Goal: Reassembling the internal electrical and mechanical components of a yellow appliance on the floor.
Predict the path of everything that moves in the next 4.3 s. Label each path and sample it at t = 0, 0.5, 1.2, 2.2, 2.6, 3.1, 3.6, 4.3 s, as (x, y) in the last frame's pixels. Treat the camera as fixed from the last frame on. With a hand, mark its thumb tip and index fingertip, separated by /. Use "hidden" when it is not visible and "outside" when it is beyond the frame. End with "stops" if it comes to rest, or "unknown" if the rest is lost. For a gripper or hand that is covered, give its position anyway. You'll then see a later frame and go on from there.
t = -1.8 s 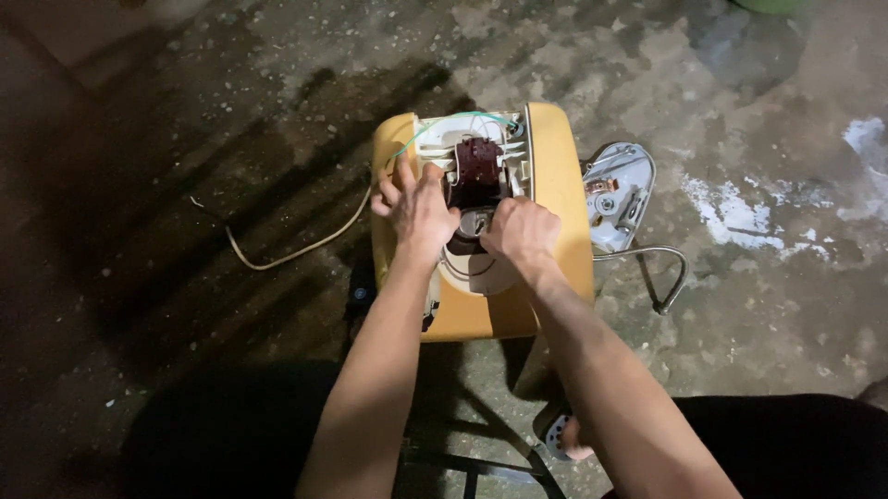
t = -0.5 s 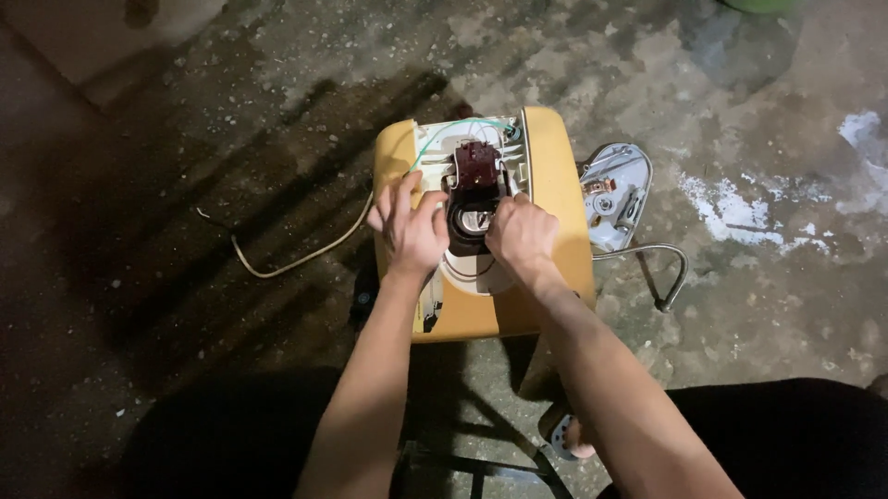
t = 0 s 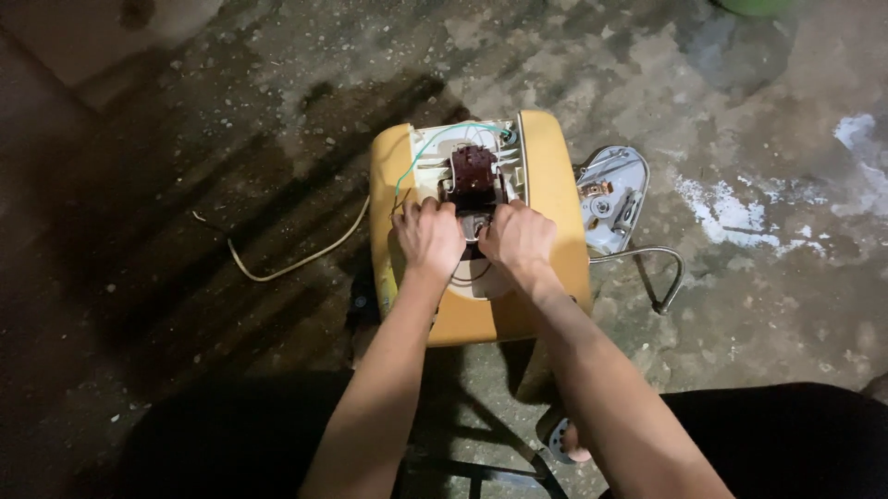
left hand: (456, 222)/(448, 216) (454, 221)/(455, 220) (459, 215)/(462, 218) (458, 218)/(464, 208) (448, 217)/(451, 208) (456, 215)/(455, 219) (454, 204)/(455, 207) (463, 226)/(467, 223)

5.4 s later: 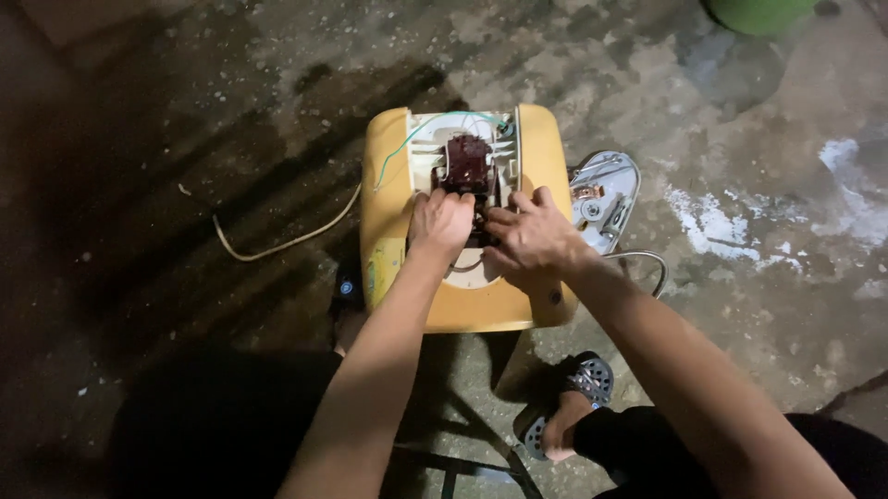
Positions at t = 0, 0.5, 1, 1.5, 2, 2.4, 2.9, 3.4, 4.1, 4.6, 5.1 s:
left hand: (464, 207)/(462, 211) (463, 207)/(463, 210) (457, 203)/(458, 214) (462, 199)/(459, 211) (456, 201)/(455, 213) (470, 240)/(451, 208) (455, 194)/(449, 209) (456, 189)/(450, 205) (448, 191)/(445, 204) (455, 197)/(452, 206) (448, 186)/(440, 205)
right hand: (489, 244)/(497, 229) (489, 249)/(499, 232) (478, 254)/(491, 232) (462, 247)/(492, 245) (466, 247)/(495, 249) (468, 243)/(488, 232) (465, 242)/(487, 224) (472, 247)/(494, 230) (480, 241)/(489, 231) (465, 251)/(478, 227) (502, 236)/(506, 234)

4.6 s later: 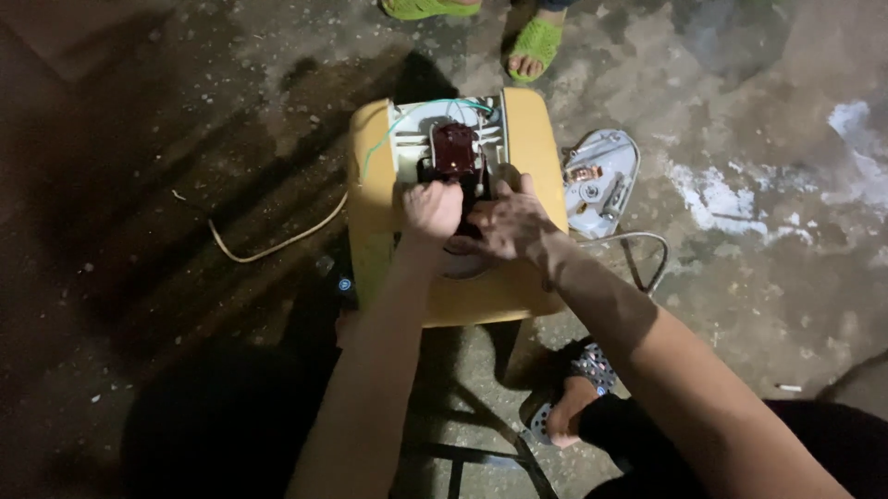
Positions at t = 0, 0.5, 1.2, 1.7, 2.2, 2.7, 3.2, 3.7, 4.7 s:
left hand: (446, 187)/(443, 196) (440, 175)/(433, 195) (448, 198)/(440, 206) (449, 194)/(445, 206) (424, 189)/(427, 214) (445, 197)/(450, 207) (461, 200)/(461, 199) (459, 186)/(458, 204) (459, 181)/(455, 195)
right hand: (454, 243)/(467, 217) (494, 225)/(498, 223) (462, 240)/(483, 228) (473, 214)/(484, 216) (486, 199)/(490, 212) (485, 192)/(490, 203) (486, 193)/(491, 210) (488, 207)/(496, 214) (466, 230)/(481, 220)

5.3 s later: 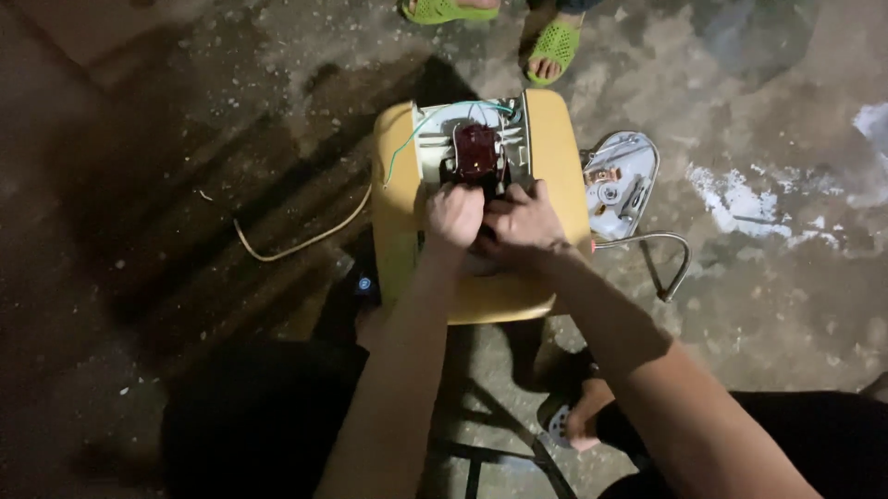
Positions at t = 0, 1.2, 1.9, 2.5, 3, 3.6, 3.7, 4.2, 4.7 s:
left hand: (473, 198)/(470, 198) (471, 201)/(470, 205) (473, 221)/(468, 222) (470, 214)/(471, 207) (474, 205)/(463, 200) (481, 227)/(478, 220) (481, 225)/(478, 220) (476, 218)/(476, 221) (468, 227)/(472, 222)
right hand: (482, 235)/(494, 224) (505, 222)/(508, 220) (502, 213)/(502, 220) (506, 216)/(503, 215) (508, 218)/(505, 213) (504, 220)/(506, 219) (508, 217)/(510, 217) (515, 212)/(522, 211) (518, 210)/(528, 197)

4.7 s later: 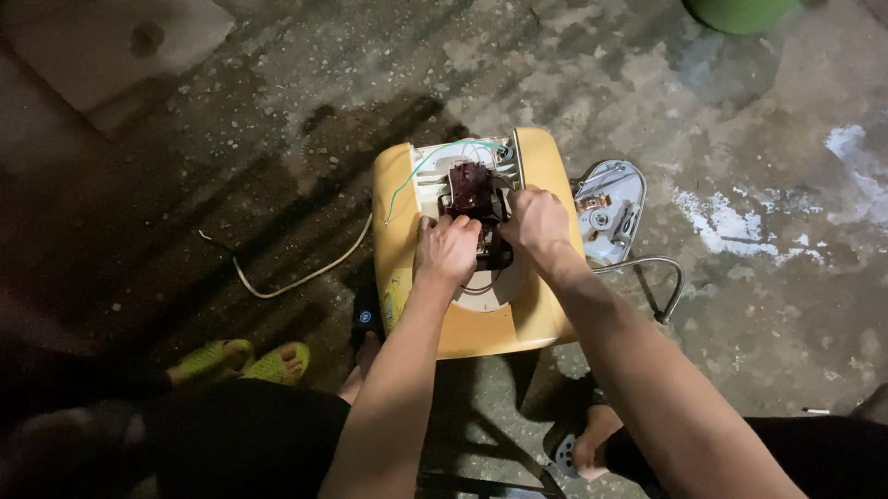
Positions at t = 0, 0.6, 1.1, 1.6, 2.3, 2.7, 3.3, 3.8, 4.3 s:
copper-colored metal bracket: (594, 201) (594, 201) (594, 201) (594, 201) (594, 201) (594, 201) hidden hidden (681, 241)
round metal heating element flange: (484, 240) (485, 241) (484, 243) (482, 237) (478, 240) (482, 234) (499, 258) (523, 286) (499, 266)
left hand: (464, 244)/(468, 239) (462, 246)/(467, 242) (466, 254)/(466, 242) (464, 236)/(467, 236) (468, 232)/(462, 237) (468, 229)/(464, 237) (491, 241)/(488, 249) (507, 282)/(511, 285) (491, 255)/(486, 263)
right hand: (512, 224)/(520, 211) (508, 223)/(508, 222) (511, 215)/(514, 218) (503, 230)/(502, 214) (489, 258)/(496, 242) (491, 254)/(497, 237) (635, 241)/(633, 239) (669, 308)/(674, 274) (684, 226)/(705, 236)

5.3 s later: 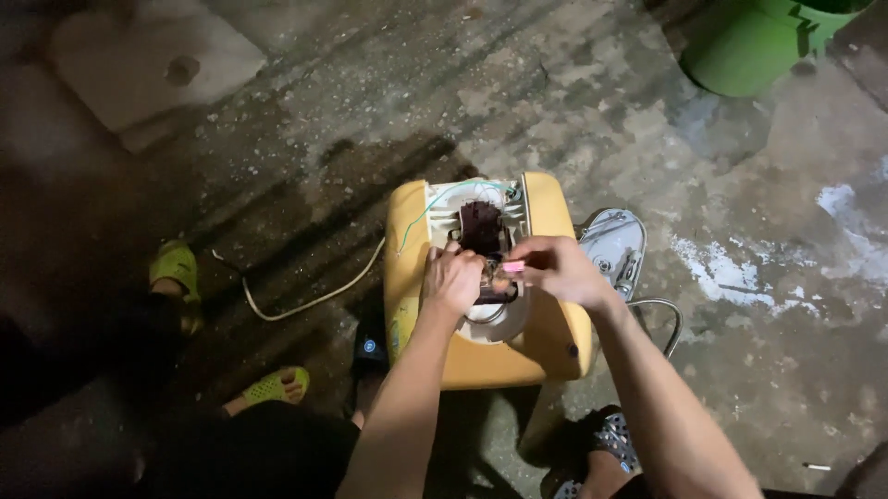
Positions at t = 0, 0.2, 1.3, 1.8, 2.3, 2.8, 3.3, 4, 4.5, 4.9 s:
right hand: (518, 277)/(509, 267) (511, 284)/(511, 281) (502, 285)/(504, 268) (510, 278)/(500, 266) (512, 250)/(513, 257) (512, 251)/(510, 255) (518, 251)/(514, 259) (509, 260)/(510, 264) (514, 264)/(512, 261) (514, 270)/(513, 265)

